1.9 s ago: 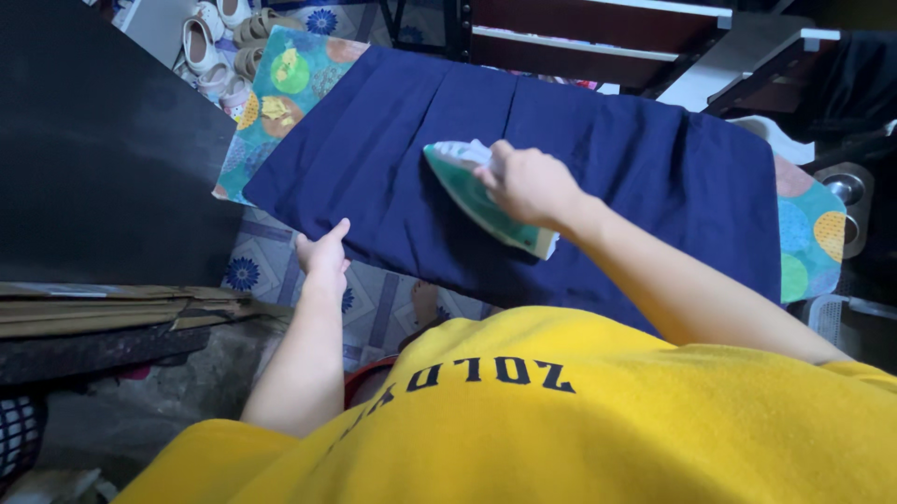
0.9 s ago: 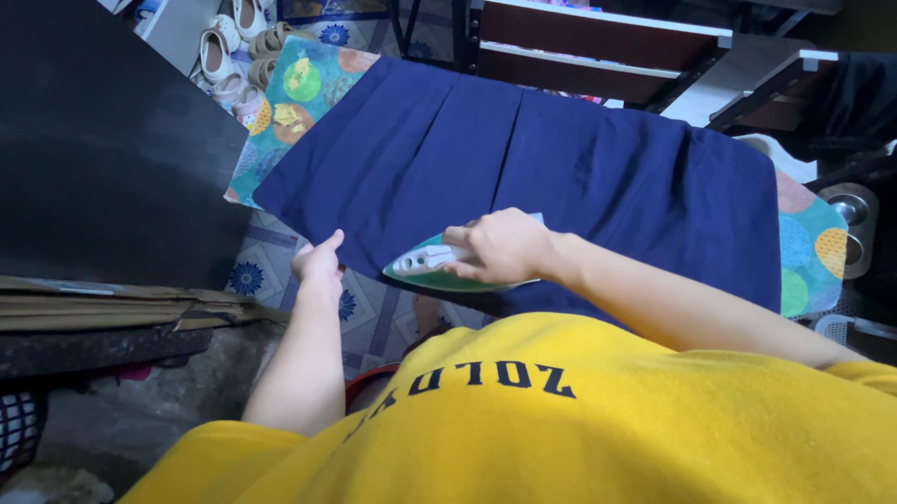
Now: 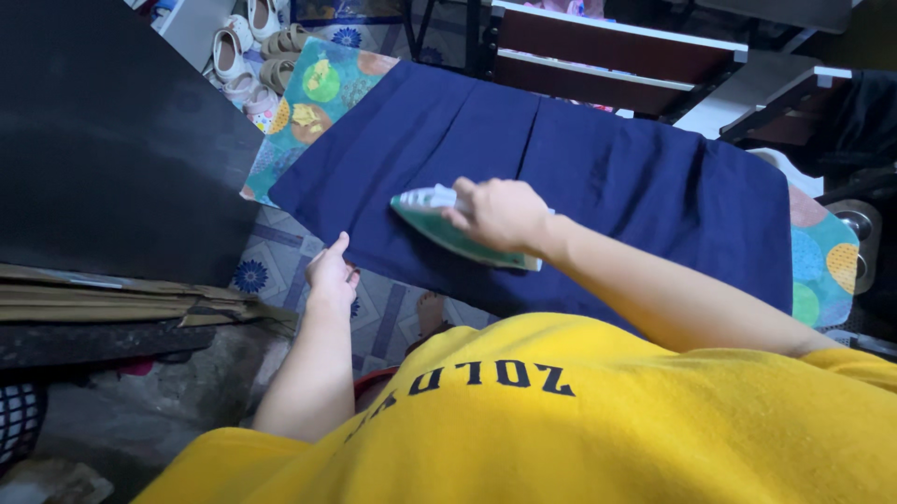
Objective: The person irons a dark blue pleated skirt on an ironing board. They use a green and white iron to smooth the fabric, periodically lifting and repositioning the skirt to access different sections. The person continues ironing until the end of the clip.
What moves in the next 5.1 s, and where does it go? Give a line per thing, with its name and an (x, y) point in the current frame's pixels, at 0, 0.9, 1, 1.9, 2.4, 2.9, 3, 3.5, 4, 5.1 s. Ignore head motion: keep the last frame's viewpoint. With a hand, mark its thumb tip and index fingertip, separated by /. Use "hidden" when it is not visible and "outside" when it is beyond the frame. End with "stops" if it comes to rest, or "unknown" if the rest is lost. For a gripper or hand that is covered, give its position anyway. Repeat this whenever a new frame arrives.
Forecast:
green and white iron: (469, 227) (458, 272) (473, 243) (644, 227) (648, 289) (726, 300) (740, 291) (850, 269) (822, 288) (689, 220)
dark blue pleated skirt: (547, 182) (544, 184) (543, 178) (531, 206) (549, 202) (549, 203) (553, 207) (541, 205) (547, 211) (560, 211)
left hand: (345, 234)/(342, 243) (340, 235)/(340, 243) (333, 233)/(342, 248) (400, 257)/(391, 263) (437, 229)/(417, 237) (506, 241)/(495, 243) (509, 245)/(498, 242) (630, 329)/(661, 310) (658, 349)/(681, 342) (539, 216)/(533, 192)
right hand: (445, 212)/(461, 192) (444, 265)/(453, 237) (472, 233)/(485, 210) (631, 218)/(647, 196) (630, 307)/(643, 276) (718, 273)/(732, 284) (732, 262)/(744, 281) (876, 246)/(853, 274) (821, 260)/(824, 291) (677, 198)/(708, 181)

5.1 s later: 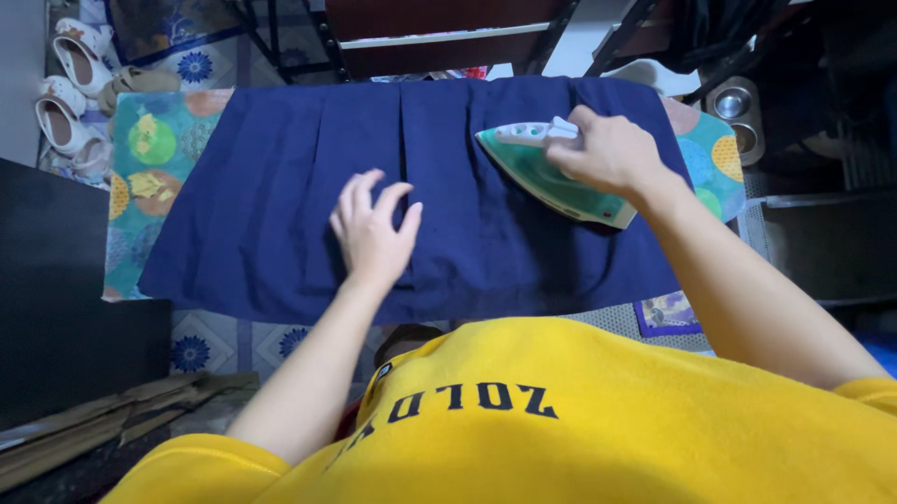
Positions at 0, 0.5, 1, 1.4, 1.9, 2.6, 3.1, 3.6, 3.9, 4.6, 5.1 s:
green and white iron: (558, 171) (558, 224) (565, 254) (629, 261) (839, 109) (804, 124) (788, 135) stops
dark blue pleated skirt: (428, 199) (428, 199) (428, 199) (428, 199) (428, 199) (428, 199) (449, 203) (440, 206) (415, 200) (437, 200) (423, 197)
left hand: (421, 209)/(407, 187) (407, 232)/(377, 182) (410, 233)/(380, 182) (409, 229)/(379, 179) (408, 232)/(379, 182) (318, 200)/(269, 168) (285, 185)/(207, 170) (329, 188)/(293, 186) (332, 161)/(339, 157) (308, 327)/(304, 308) (314, 124)/(296, 138)
right hand: (546, 150)/(574, 122) (551, 248)/(567, 201) (551, 279)/(571, 239) (619, 257)/(643, 235) (796, 158)/(837, 115) (746, 167)/(784, 153) (712, 192)/(744, 204) (557, 191)/(596, 176) (499, 156)/(513, 152) (612, 334)/(619, 304) (503, 193)/(523, 171)

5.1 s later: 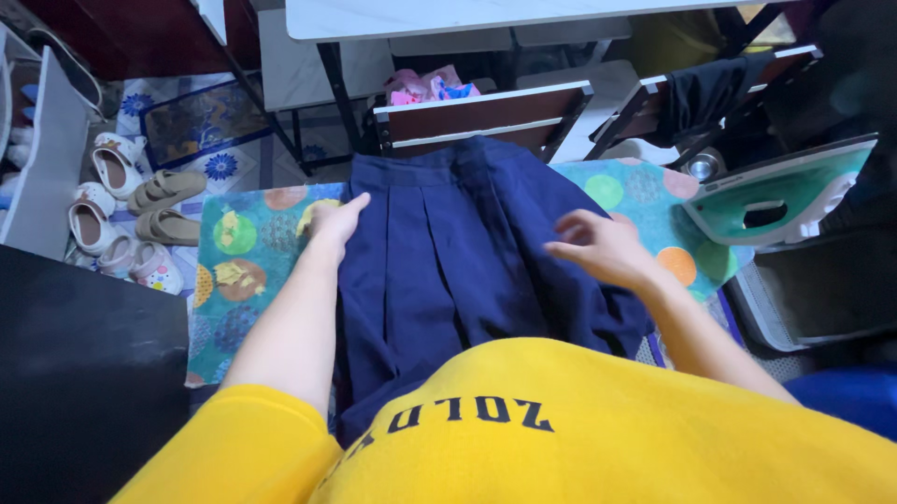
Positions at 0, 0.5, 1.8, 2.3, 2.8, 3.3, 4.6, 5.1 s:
dark blue pleated skirt: (469, 259) (521, 274) (586, 294) (591, 311) (596, 371) (592, 360) (491, 256) (499, 262)
left hand: (367, 198)/(347, 211) (518, 259)/(515, 243) (468, 240)/(455, 218) (463, 309)/(456, 290) (488, 412)/(465, 383) (459, 332)/(436, 329) (364, 153)/(353, 161) (399, 218)/(383, 217)
right hand: (551, 252)/(563, 232) (492, 185)/(494, 186) (759, 235)/(761, 217) (751, 241)/(752, 226) (705, 259)/(701, 256) (725, 251)/(724, 243) (646, 128)/(648, 130) (581, 195)/(598, 194)

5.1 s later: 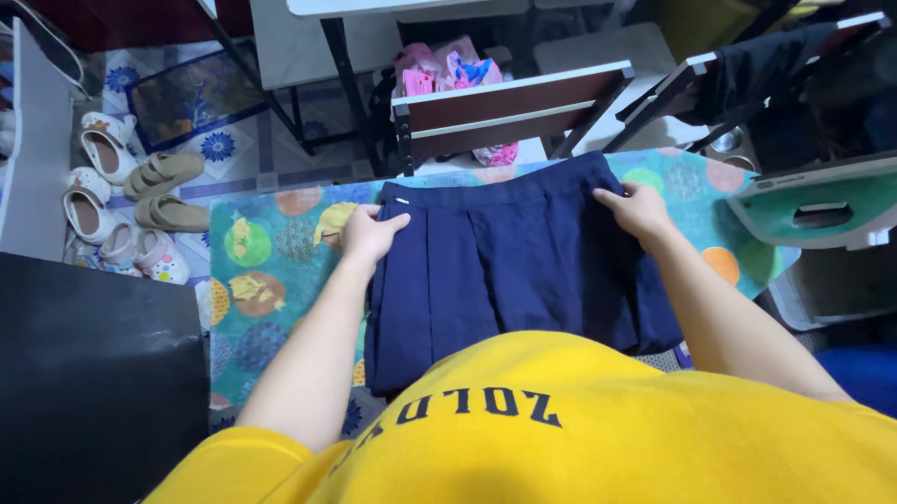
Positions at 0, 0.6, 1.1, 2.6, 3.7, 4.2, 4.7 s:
dark blue pleated skirt: (512, 263) (519, 260) (507, 254) (500, 273) (512, 327) (533, 375) (579, 400)
left hand: (409, 219)/(392, 216) (400, 178)/(388, 177) (381, 231)/(362, 245) (364, 308)/(349, 315) (394, 291)/(387, 277) (433, 385)/(421, 373) (447, 394)/(436, 391)
right hand: (596, 193)/(612, 190) (611, 166)/(615, 170) (629, 219)/(640, 230) (597, 224)/(617, 221) (655, 266)/(646, 247) (675, 349)/(670, 347) (723, 336)/(724, 333)

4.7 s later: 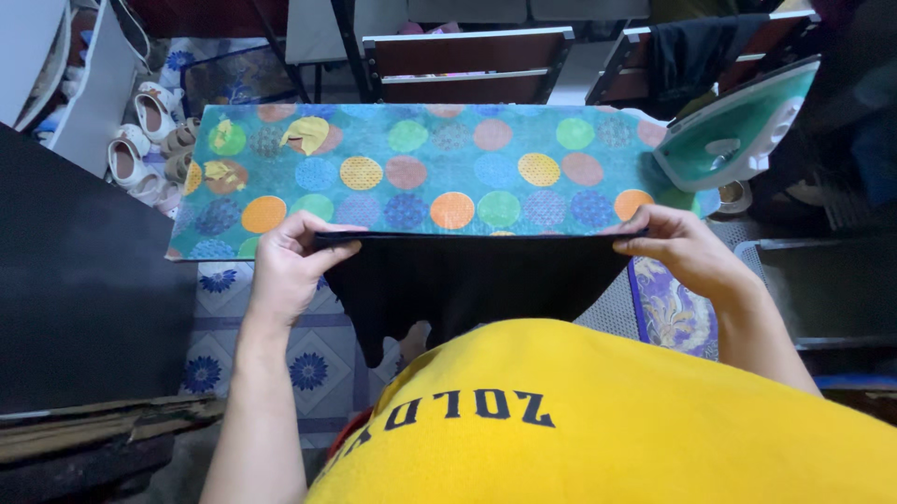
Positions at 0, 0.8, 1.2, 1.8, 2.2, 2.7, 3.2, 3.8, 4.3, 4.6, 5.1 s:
dark blue pleated skirt: (476, 280) (458, 226) (447, 184) (462, 205) (458, 206) (462, 195) (454, 202) (443, 205) (434, 208) stops
left hand: (353, 249)/(340, 239) (335, 164)/(322, 161) (336, 93)/(328, 92) (371, 118)/(360, 120) (367, 126)/(346, 108) (436, 219)/(428, 236) (441, 245)/(422, 246) (426, 253)/(412, 267) (407, 275)/(401, 270) (410, 270)/(402, 268) (415, 302)/(407, 302)
right hand: (624, 246)/(624, 242) (609, 167)/(609, 157) (576, 106)/(579, 92) (550, 107)/(552, 100) (547, 125)/(566, 111) (507, 216)/(515, 228) (490, 224)/(497, 226) (482, 228)/(490, 230) stops

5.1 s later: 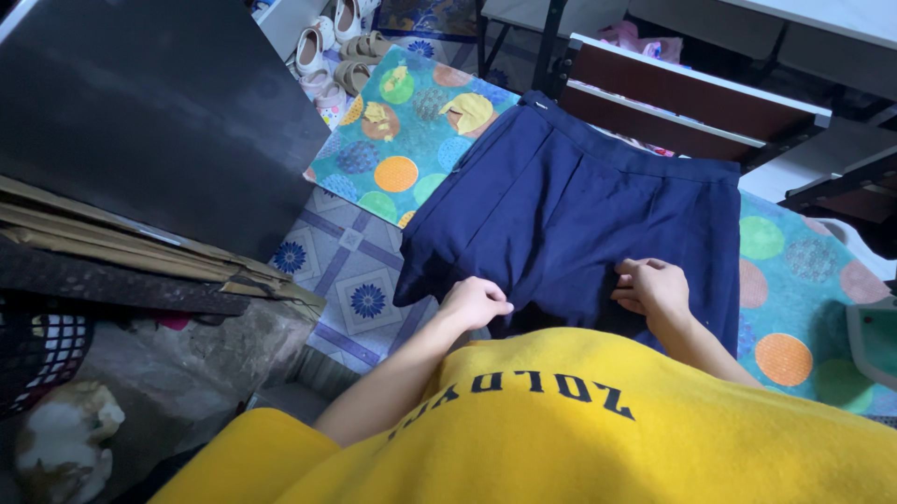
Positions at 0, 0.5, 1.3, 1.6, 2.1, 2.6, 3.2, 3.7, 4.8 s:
green and white iron: (875, 340) (875, 340) (875, 340) (875, 340) (875, 340) (875, 340) (875, 340) (875, 340) (655, 253)
dark blue pleated skirt: (577, 231) (589, 230) (598, 245) (598, 245) (607, 245) (609, 240) (624, 221) stops
left hand: (512, 308)/(502, 303) (544, 280)/(538, 278) (613, 350)/(621, 300) (607, 267)/(604, 246) (534, 130)/(520, 109) (542, 119)/(530, 111) (588, 131)/(584, 106) (622, 318)/(640, 271) (563, 171)/(574, 148)
right hand: (620, 266)/(623, 268) (613, 279)/(635, 276) (890, 372)/(862, 389) (745, 284)/(740, 288) (738, 189)/(758, 172) (732, 194)/(743, 193) (833, 255)/(832, 256) (889, 376)/outside (665, 260)/(689, 217)

